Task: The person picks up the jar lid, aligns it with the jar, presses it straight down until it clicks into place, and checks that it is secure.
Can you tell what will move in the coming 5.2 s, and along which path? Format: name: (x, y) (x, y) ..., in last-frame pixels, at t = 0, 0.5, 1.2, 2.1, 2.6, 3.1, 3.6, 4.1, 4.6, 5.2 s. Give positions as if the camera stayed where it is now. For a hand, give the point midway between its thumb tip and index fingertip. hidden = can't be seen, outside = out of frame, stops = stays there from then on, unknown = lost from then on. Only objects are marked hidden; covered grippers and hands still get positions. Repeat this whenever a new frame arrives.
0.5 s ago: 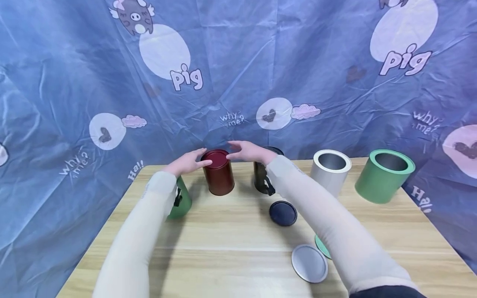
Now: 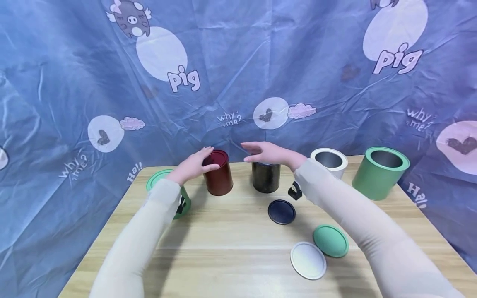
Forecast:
left hand: (220, 157) (240, 164) (258, 189) (276, 213) unknown
right hand: (247, 151) (276, 161) (299, 192) (295, 209) (293, 212) stops

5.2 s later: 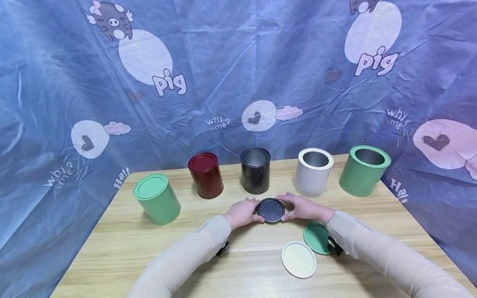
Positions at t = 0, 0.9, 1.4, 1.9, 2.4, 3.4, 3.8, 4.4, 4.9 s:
black round jar lid: (271, 210) (271, 207) (271, 206) (269, 203) (267, 195) (261, 171) (259, 162) (256, 154) (255, 150)
left hand: (268, 213) (269, 210) (267, 208) (265, 204) (263, 195) (256, 172) (254, 162) (252, 153) (252, 150)
right hand: (283, 212) (284, 208) (284, 205) (284, 201) (282, 194) (276, 169) (274, 161) (270, 152) (268, 148)

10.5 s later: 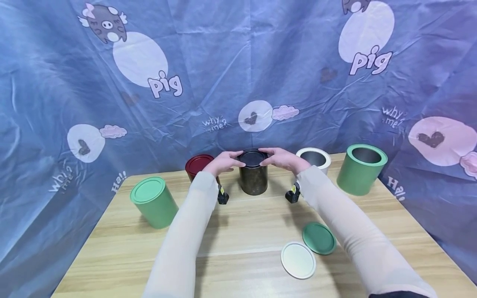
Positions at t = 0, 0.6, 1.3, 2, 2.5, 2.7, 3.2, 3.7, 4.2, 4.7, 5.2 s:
left hand: (249, 158) (249, 158) (249, 159) (249, 158) (248, 158) (247, 158) (249, 167) (256, 191) (276, 229) (284, 250) (287, 256)
right hand: (264, 157) (264, 157) (265, 158) (265, 157) (266, 156) (267, 155) (275, 165) (288, 188) (299, 213) (307, 242) (312, 257)

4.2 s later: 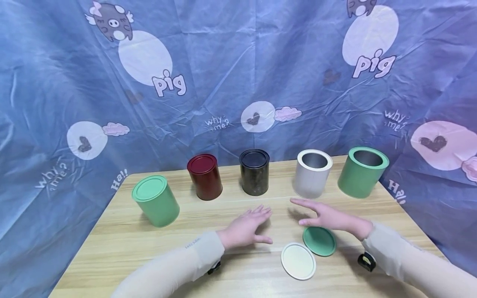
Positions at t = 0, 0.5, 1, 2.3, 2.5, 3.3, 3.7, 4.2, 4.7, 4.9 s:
white round jar lid: (298, 262) (298, 262) (298, 262) (295, 259) (295, 259) (297, 249) (300, 237) (307, 216) (312, 204) (314, 198)
left hand: (277, 229) (285, 251) (287, 256) (291, 258) (291, 258) (291, 248) (297, 236) (302, 214) (306, 202) (309, 196)
right hand: (301, 214) (307, 242) (313, 258) (309, 259) (309, 259) (311, 249) (315, 238) (323, 218) (329, 206) (331, 201)

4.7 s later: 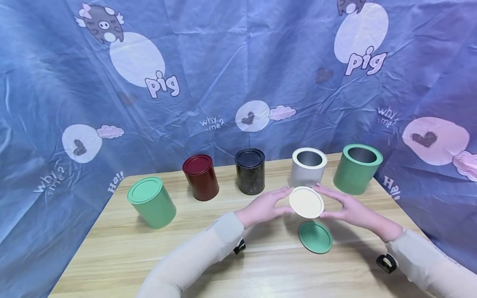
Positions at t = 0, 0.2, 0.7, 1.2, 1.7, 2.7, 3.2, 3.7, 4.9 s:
white round jar lid: (306, 202) (308, 196) (312, 174) (312, 157) (312, 152) (309, 156) stops
left hand: (300, 200) (303, 194) (307, 173) (308, 156) (308, 151) (305, 154) (305, 155) unknown
right hand: (323, 204) (325, 198) (330, 174) (330, 156) (330, 150) (325, 155) (325, 156) (326, 157) (322, 157)

